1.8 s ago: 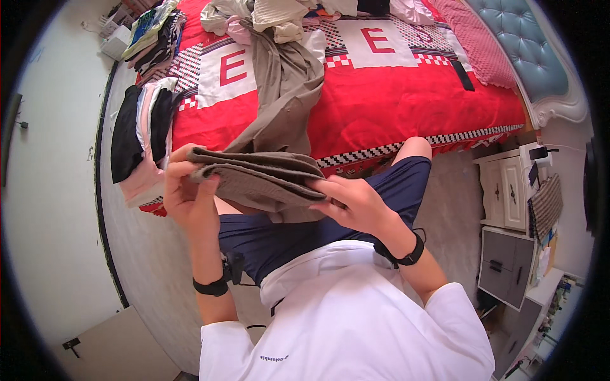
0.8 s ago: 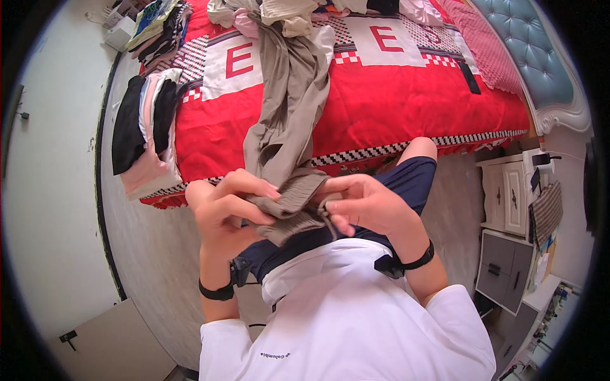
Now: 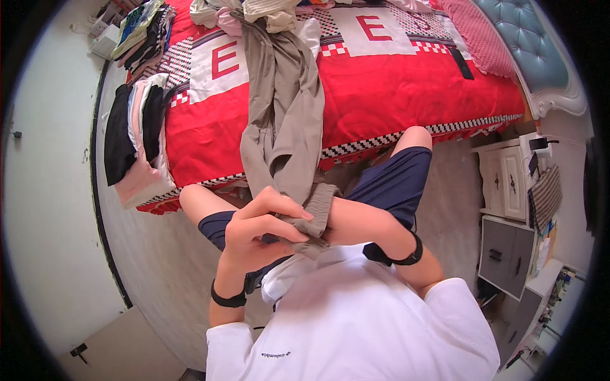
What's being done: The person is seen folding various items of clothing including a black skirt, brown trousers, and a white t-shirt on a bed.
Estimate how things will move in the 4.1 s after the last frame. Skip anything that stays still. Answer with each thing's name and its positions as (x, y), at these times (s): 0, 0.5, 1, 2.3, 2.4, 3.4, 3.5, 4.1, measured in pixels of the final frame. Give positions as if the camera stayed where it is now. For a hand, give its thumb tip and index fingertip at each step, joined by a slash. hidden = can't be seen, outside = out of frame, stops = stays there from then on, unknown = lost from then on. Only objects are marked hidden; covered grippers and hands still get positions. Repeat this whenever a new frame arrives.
brown trousers: (283, 124) (273, 121) (272, 121) (270, 121) (271, 121) (282, 116) (282, 114) (297, 117)
left hand: (302, 245)/(297, 237) (257, 228)/(235, 223) (281, 236)/(262, 222) (293, 217)/(262, 209) (293, 216)/(262, 208) (321, 220)/(310, 210) (323, 219)/(315, 209) (356, 205)/(371, 168)
right hand: (307, 231)/(289, 217) (339, 206)/(348, 164) (328, 197)/(333, 178) (347, 205)/(344, 190) (345, 204)/(341, 188) (316, 238)/(310, 218) (315, 233)/(311, 218) (403, 202)/(395, 185)

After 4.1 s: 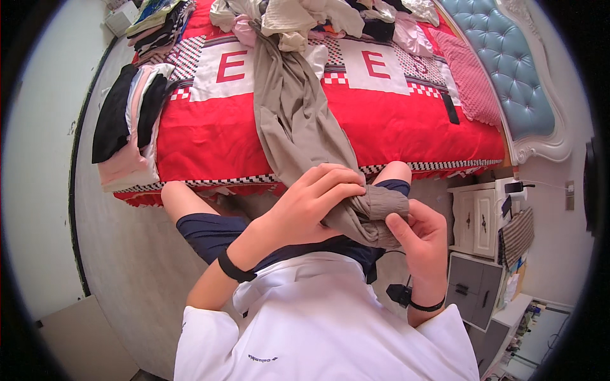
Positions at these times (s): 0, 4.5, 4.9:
brown trousers: (305, 133) (541, 163) (519, 160)
left hand: (342, 222)/(363, 189) (367, 179)/(372, 177) (292, 139)/(304, 142)

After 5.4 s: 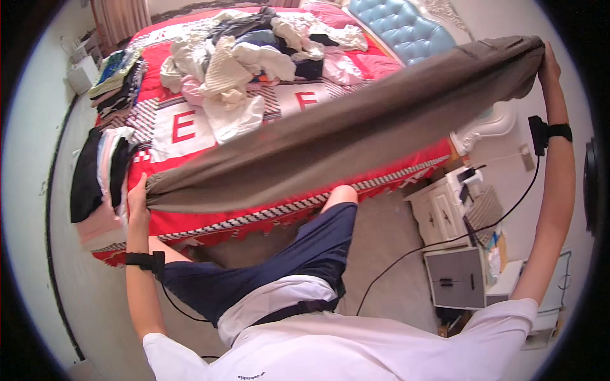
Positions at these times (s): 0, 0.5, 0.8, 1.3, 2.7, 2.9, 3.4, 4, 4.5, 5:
brown trousers: (348, 133) (307, 168) (299, 145) (261, 173) (248, 190) (254, 197) (254, 124) (267, 171) (281, 175) (293, 177)
left hand: (144, 173)/(154, 179) (130, 194)/(141, 203) (84, 183)/(96, 186) (123, 211)/(125, 217) (128, 209)/(132, 214) (117, 195)/(124, 196) (101, 140)/(109, 142) (143, 196)/(147, 203) (150, 210)/(145, 212) (300, 141)/(288, 130)
right hand: (545, 39)/(537, 43) (474, 83)/(473, 95) (432, 75)/(428, 84) (385, 151)/(383, 156) (398, 141)/(394, 148) (418, 130)/(414, 136) (427, 109)/(422, 112) (405, 157)/(401, 160) (393, 165)/(394, 173) (368, 144)/(376, 151)

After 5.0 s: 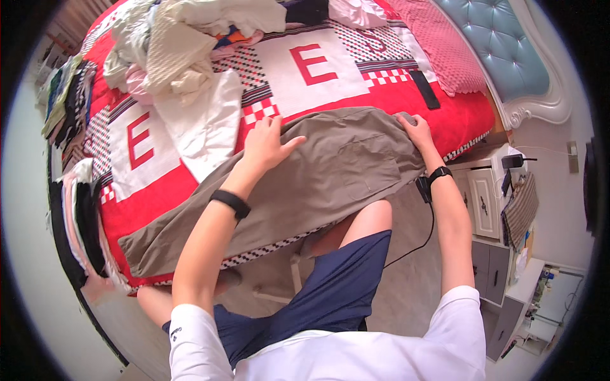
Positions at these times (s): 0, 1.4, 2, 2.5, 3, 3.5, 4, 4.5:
brown trousers: (295, 181) (271, 194) (262, 199) (260, 198) (266, 193) (290, 185) (276, 185) (270, 190)
white garment: (202, 122) (202, 122) (202, 122) (202, 122) (202, 122) (202, 122) (208, 125) (174, 105)
left hand: (298, 137)/(279, 118) (236, 186)/(221, 162) (214, 215)/(208, 206) (194, 190)/(190, 186) (201, 196)/(197, 193) (216, 184)/(203, 181) (191, 136)/(187, 142) (174, 196)/(153, 189)
right hand: (398, 118)/(407, 124) (374, 142)/(376, 119) stops

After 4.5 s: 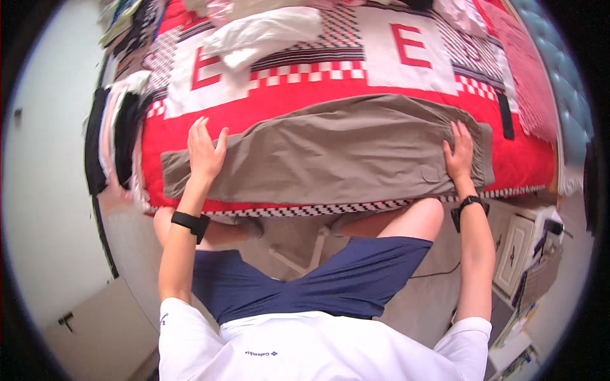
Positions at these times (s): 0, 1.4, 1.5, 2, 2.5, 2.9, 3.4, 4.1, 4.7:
brown trousers: (329, 154) (331, 154) (333, 156) (327, 152) (372, 143) (374, 146) (380, 151) (369, 161) (359, 156)
left hand: (225, 130)/(205, 118) (176, 164)/(177, 173) (173, 164)/(177, 171) (174, 152)/(177, 154) (329, 152)/(314, 137) (365, 159)/(351, 142) (351, 174)/(332, 169) (286, 151)/(287, 141) (298, 139)/(293, 129)
right hand: (445, 142)/(454, 123) (481, 166)/(479, 180) (478, 164)/(469, 174) (478, 170)/(468, 169) (473, 169)/(467, 181) (463, 166)/(460, 182) (474, 166)/(462, 166) (364, 140)/(365, 132) (363, 128)/(365, 124)

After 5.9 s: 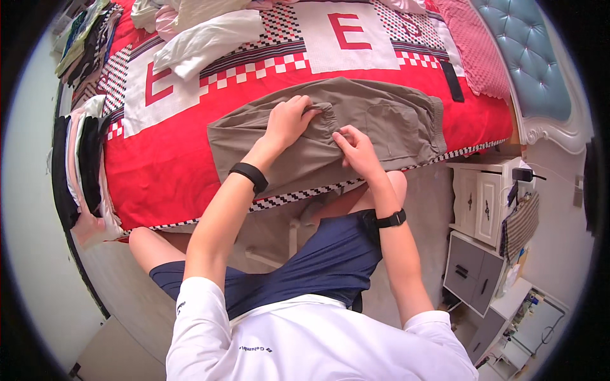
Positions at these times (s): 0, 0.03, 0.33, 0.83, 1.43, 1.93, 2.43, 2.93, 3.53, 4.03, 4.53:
brown trousers: (326, 136) (326, 136) (325, 136) (322, 133) (316, 131) (305, 133) (300, 133) (293, 133) (310, 136) (334, 131) (326, 130)
left hand: (317, 113)/(309, 107) (317, 113)/(308, 107) (305, 115)/(293, 106) (248, 129)/(245, 120) (206, 125)/(203, 124) (228, 150)/(223, 139) (230, 145)/(227, 137) (219, 127)/(221, 124) (207, 111)/(210, 123) (238, 113)/(220, 125) (166, 127)/(177, 126)
right hand: (335, 136)/(337, 139) (336, 136)/(338, 139) (332, 141)/(339, 138) (321, 135)/(335, 119) (253, 127)/(250, 127) (233, 131)/(232, 127) (231, 113)/(234, 112) (240, 124)/(236, 113) (318, 135)/(340, 135) (325, 135)/(339, 133) (429, 134)/(448, 145)

